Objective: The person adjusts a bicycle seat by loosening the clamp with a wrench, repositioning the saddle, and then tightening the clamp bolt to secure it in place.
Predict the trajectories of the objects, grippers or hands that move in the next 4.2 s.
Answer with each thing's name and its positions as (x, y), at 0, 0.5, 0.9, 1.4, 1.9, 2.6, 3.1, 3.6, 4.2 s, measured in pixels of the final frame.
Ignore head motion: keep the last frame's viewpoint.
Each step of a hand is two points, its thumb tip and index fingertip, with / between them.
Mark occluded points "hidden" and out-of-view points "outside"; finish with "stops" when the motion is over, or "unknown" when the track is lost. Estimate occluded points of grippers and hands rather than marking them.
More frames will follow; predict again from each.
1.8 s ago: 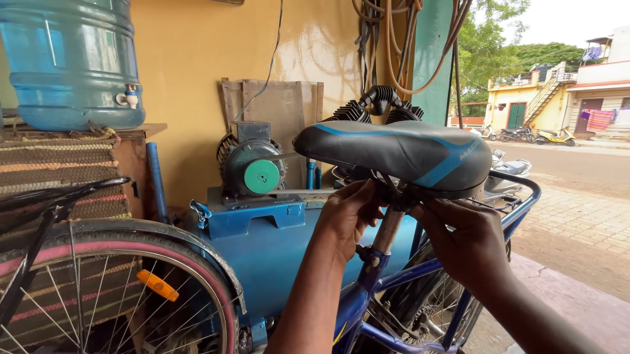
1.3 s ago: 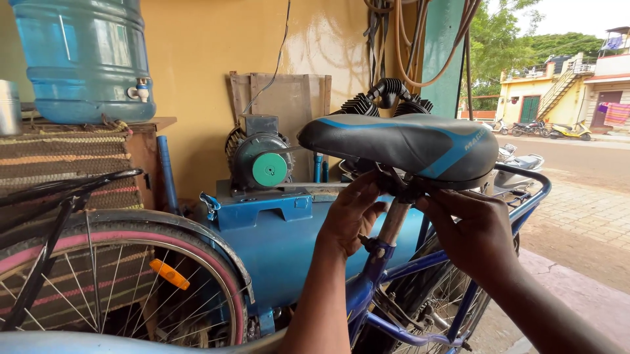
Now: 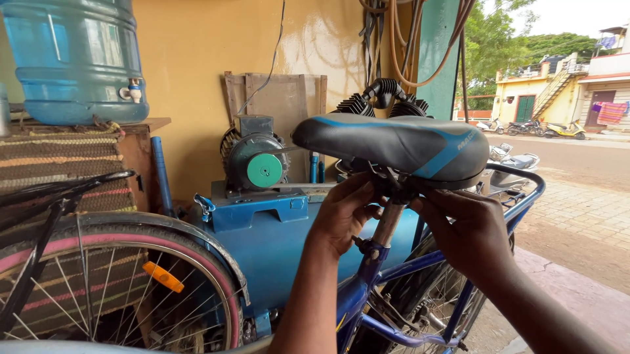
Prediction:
left hand: (369, 186)/(380, 177) (373, 184)/(387, 182) (370, 182)/(385, 179) (366, 182)/(379, 180) (386, 200)/(390, 187) (397, 188)/(396, 186) (394, 185)/(393, 189) (391, 187)/(391, 191) (401, 187)/(399, 185)
right hand: (417, 207)/(418, 192) (418, 208)/(417, 196) (417, 205)/(415, 194) (416, 208)/(415, 195) (416, 209)/(415, 193) (422, 216)/(429, 189) (425, 215)/(442, 202) (427, 207)/(445, 202) (424, 207)/(433, 202)

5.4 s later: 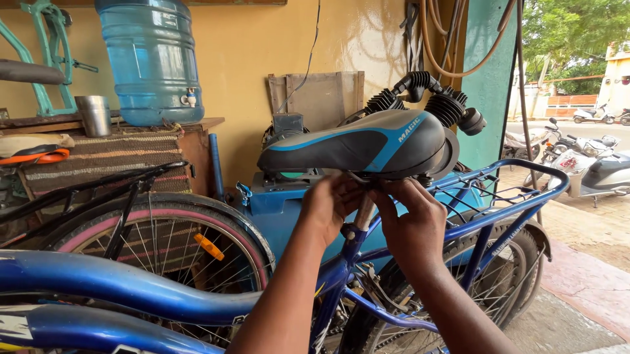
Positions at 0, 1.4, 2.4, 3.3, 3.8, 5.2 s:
black and blue bicycle saddle: (362, 145) (367, 142) (378, 137) hidden hidden (357, 222)
left hand: (338, 173)/(355, 175) (360, 171)/(366, 171) (342, 181)/(345, 184) (344, 293)/(335, 289) (337, 348)/(330, 344) (315, 307)/(312, 301)
right hand: (374, 193)/(379, 184) (376, 191)/(384, 188) (382, 198)/(382, 195) (337, 323)/(350, 323) outside outside

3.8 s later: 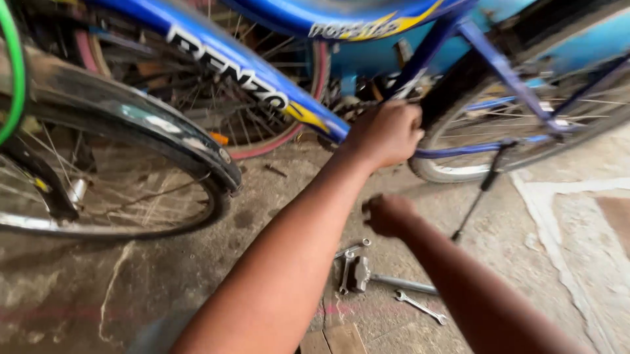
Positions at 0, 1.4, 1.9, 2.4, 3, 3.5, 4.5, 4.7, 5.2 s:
long steel ring wrench: (346, 250) (371, 188) (415, 128) (477, 96) (612, 26) outside outside outside outside
left hand: (422, 132)/(414, 128) (405, 87)/(399, 84) (426, 77)/(420, 73) outside outside outside outside outside outside
right hand: (367, 224)/(366, 212) (379, 197)/(377, 191) (410, 97)/(414, 87) (526, 30)/(509, 27) outside outside outside outside outside

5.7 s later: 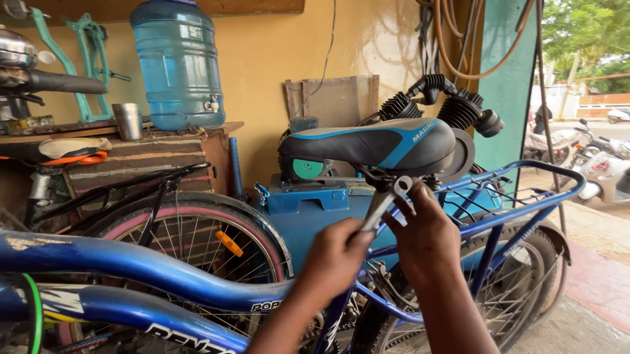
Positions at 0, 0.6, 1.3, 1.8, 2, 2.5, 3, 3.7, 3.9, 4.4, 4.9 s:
black and blue bicycle saddle: (374, 146) (390, 146) (391, 147) (386, 148) (388, 147) (385, 147) (386, 148) (386, 147) (386, 146) (379, 149) (387, 147)
long steel ring wrench: (374, 216) (342, 180) (360, 202) (321, 170) (319, 169) (323, 172) (355, 218) (318, 162) (319, 168) (320, 175) (345, 206)
left hand: (367, 236)/(367, 238) (336, 187)/(342, 180) (359, 211)/(362, 197) (329, 175)/(335, 167) (334, 173)/(339, 167) (338, 177)/(345, 174) (361, 211)/(363, 209) (327, 167)/(326, 165) (333, 173)/(333, 171) (332, 178)/(334, 175) (346, 211)/(352, 201)
right hand: (424, 188)/(408, 178) (402, 190)/(408, 172) stops

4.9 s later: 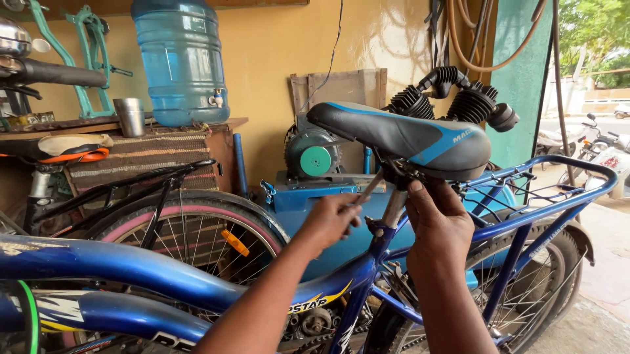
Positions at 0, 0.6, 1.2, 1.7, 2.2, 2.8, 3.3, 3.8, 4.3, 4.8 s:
black and blue bicycle saddle: (407, 139) (414, 136) (412, 134) (413, 132) (411, 135) (414, 133) (417, 131) (410, 134) (417, 129) (412, 129)
long steel ring wrench: (356, 204) (331, 155) (356, 203) (331, 161) (327, 162) (337, 200) (330, 162) (344, 199) (357, 182) (324, 171)
left hand: (357, 209)/(363, 198) (343, 161)/(341, 159) (356, 207)/(358, 204) (334, 162)/(331, 158) (341, 165)/(336, 163) (337, 203)/(341, 202) (339, 165)/(339, 161) (350, 202)/(348, 203) (361, 183)/(365, 167) (364, 171)/(371, 164)
right hand: (417, 187)/(426, 171) (420, 185)/(429, 170) (418, 186)/(427, 171) (420, 184)/(426, 170) (420, 185)/(427, 171) (421, 185)/(426, 174) (422, 183)/(427, 174) (415, 184)/(422, 182) (412, 187)/(426, 178) (403, 187)/(418, 175)

